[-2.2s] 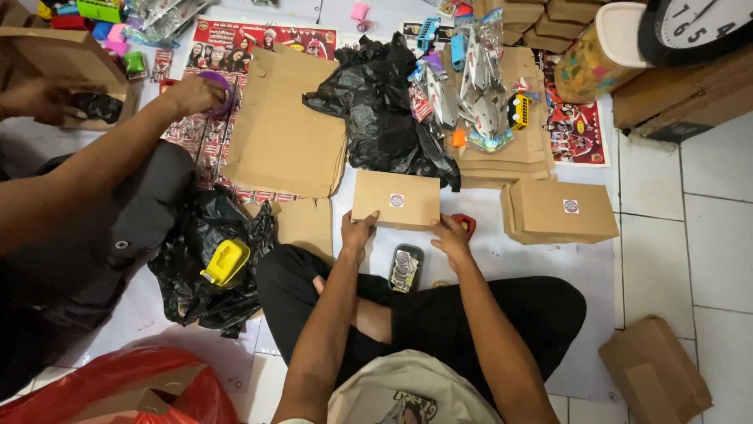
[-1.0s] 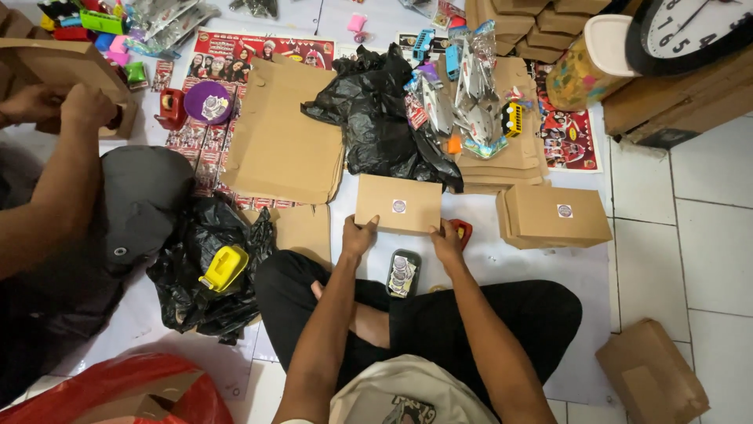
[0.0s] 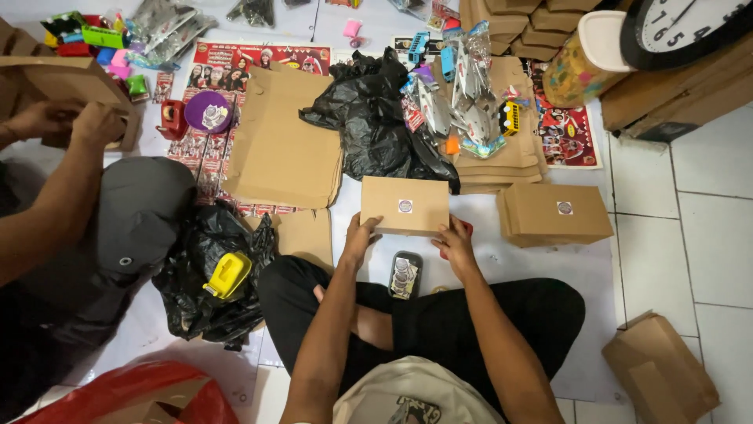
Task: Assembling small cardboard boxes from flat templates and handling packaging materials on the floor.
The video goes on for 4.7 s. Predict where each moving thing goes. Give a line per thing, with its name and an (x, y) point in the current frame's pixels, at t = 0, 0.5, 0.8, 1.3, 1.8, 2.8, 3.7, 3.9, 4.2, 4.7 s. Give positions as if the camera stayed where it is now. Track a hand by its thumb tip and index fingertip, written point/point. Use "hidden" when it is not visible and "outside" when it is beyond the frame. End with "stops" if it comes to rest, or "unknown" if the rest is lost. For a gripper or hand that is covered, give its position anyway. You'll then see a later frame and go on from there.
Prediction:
red tape dispenser: (462, 233) (462, 233) (462, 233) (462, 233) (454, 238) (453, 222) stops
right hand: (439, 223)/(447, 211) (437, 228)/(444, 217) (436, 230)/(444, 218) (445, 222)/(448, 215) (456, 245)/(461, 247) (448, 229)/(453, 232) (452, 234)/(452, 233) stops

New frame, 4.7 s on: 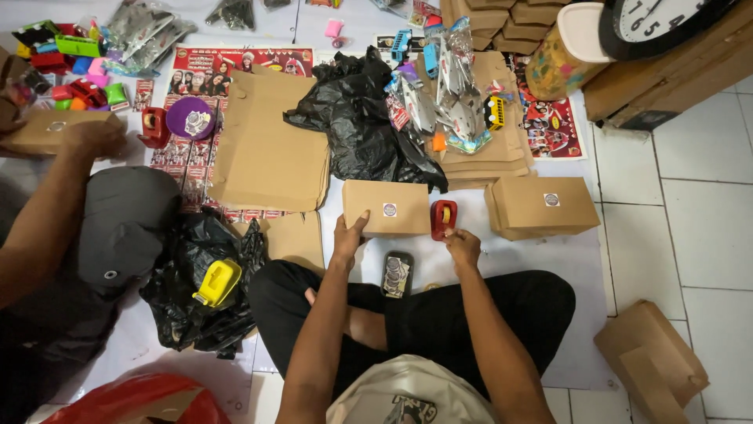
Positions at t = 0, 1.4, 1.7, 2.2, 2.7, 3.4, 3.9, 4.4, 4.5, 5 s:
left hand: (371, 208)/(354, 210) (366, 207)/(352, 211) (366, 208)/(352, 211) (366, 208)/(353, 213) (364, 207)/(336, 204) (385, 224)/(350, 204) stops
right hand: (444, 233)/(449, 231) (442, 237)/(455, 231) (444, 237)/(457, 232) (450, 241)/(457, 236) (434, 211)/(444, 201) (439, 215)/(446, 208) (403, 229)/(423, 225) stops

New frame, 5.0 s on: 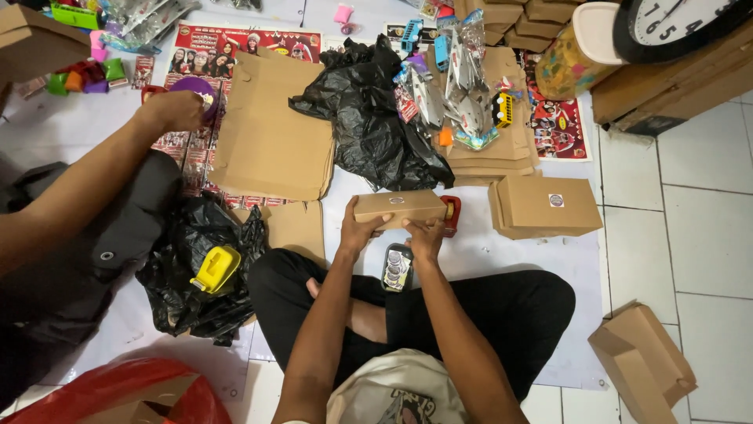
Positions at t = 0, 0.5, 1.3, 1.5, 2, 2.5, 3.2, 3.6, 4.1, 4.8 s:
closed cardboard box with round sticker: (399, 207) (398, 208) (397, 208) (399, 208) (409, 206) (488, 194) (561, 205) stops
left hand: (390, 216)/(357, 196) (390, 216)/(356, 197) (388, 216)/(354, 196) (389, 217)/(356, 196) (396, 212)/(371, 189) (461, 209)/(439, 177) (543, 213)/(519, 183) (554, 212)/(519, 183) (490, 199)/(483, 180) (442, 181)/(441, 162)
right hand: (405, 219)/(426, 222) (405, 219)/(426, 223) (406, 225)/(424, 224) (434, 225)/(446, 220) (451, 213)/(457, 205) (538, 199)/(543, 193) (607, 207)/(615, 206) (608, 209)/(614, 207) (582, 183)/(589, 171) (450, 169)/(449, 159)

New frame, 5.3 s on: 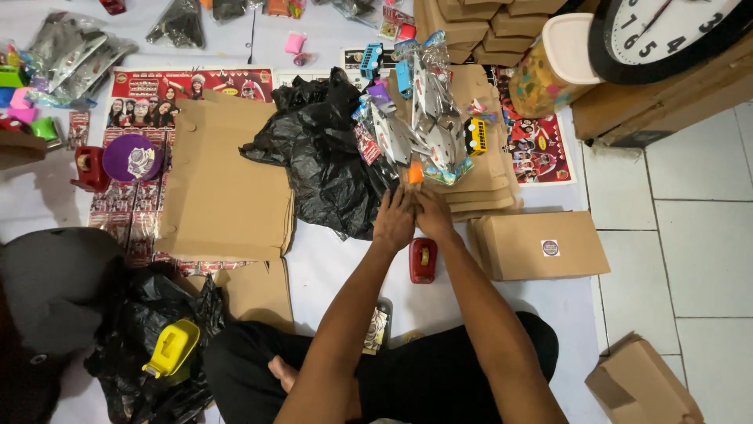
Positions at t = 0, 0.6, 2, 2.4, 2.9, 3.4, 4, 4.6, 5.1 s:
cardboard box template: (472, 172) (472, 169) (499, 156) (493, 160) (469, 201) (401, 234) (383, 263) (384, 241) (389, 228)
left hand: (415, 221)/(413, 203) (421, 217)/(416, 187) (395, 137)/(405, 132) (388, 137)/(401, 135) (385, 182)/(372, 141) (342, 243)/(328, 192) (318, 286)/(315, 250) (309, 272)/(302, 242) (301, 253)/(299, 228)
right hand: (415, 204)/(411, 191) (433, 202)/(428, 180) (456, 130)/(448, 153) (419, 173)/(419, 191) (376, 295)/(373, 296) (446, 256)/(449, 233) (436, 247)/(448, 220) (434, 246)/(441, 222) (439, 253)/(446, 225)

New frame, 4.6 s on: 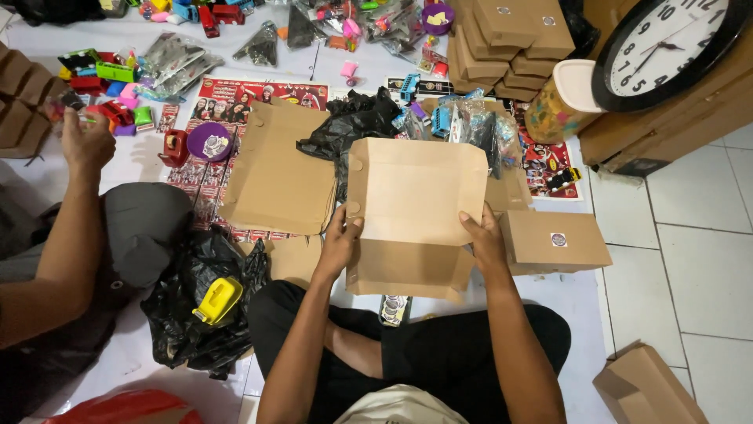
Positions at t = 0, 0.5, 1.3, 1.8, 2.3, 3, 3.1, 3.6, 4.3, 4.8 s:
cardboard box template: (414, 219) (421, 205) (423, 205) (385, 216) (382, 219) (361, 201) (362, 201) (364, 205) (372, 204) (374, 203)
left hand: (358, 220)/(354, 198) (357, 198)/(357, 181) (376, 201)/(384, 191) (382, 210)/(384, 193) (388, 181)/(395, 176) (399, 194)/(394, 190) (399, 198)/(394, 193) (408, 206)/(407, 197) (415, 223)/(401, 190) (417, 223)/(406, 210)
right hand: (461, 212)/(466, 196) (465, 211)/(472, 191) (474, 207)/(498, 186) (429, 212)/(422, 203) (426, 218)/(413, 212) (427, 211)/(433, 205) (425, 210)/(430, 203) (419, 220)/(419, 206) (428, 213)/(425, 209) (429, 211)/(425, 211)

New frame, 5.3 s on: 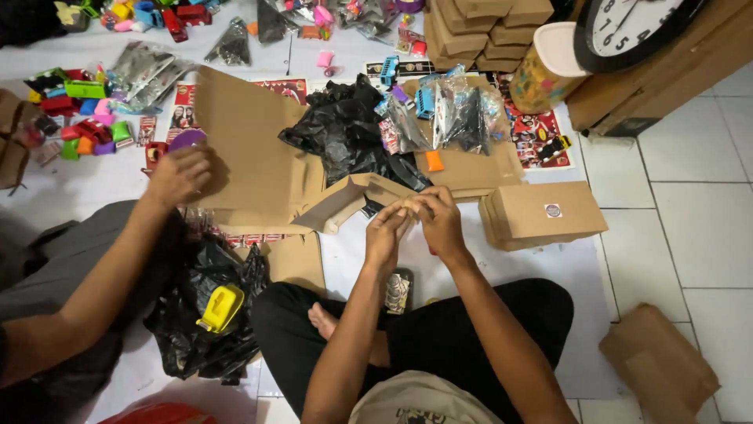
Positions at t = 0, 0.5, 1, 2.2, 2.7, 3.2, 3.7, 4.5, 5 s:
left hand: (406, 210)/(403, 199) (404, 210)/(402, 200) (403, 211)/(402, 201) (402, 214)/(402, 200) (404, 215)/(402, 200) (402, 214)/(399, 201) (398, 216)/(396, 204) (372, 203)/(371, 194) (389, 217)/(377, 198)
right hand: (413, 203)/(413, 199) (415, 203)/(414, 200) (414, 203)/(415, 202) (409, 206)/(412, 205) (411, 207)/(409, 206) (411, 208)/(407, 209) (406, 213)/(403, 211) (407, 231)/(416, 197) (402, 226)/(414, 192)

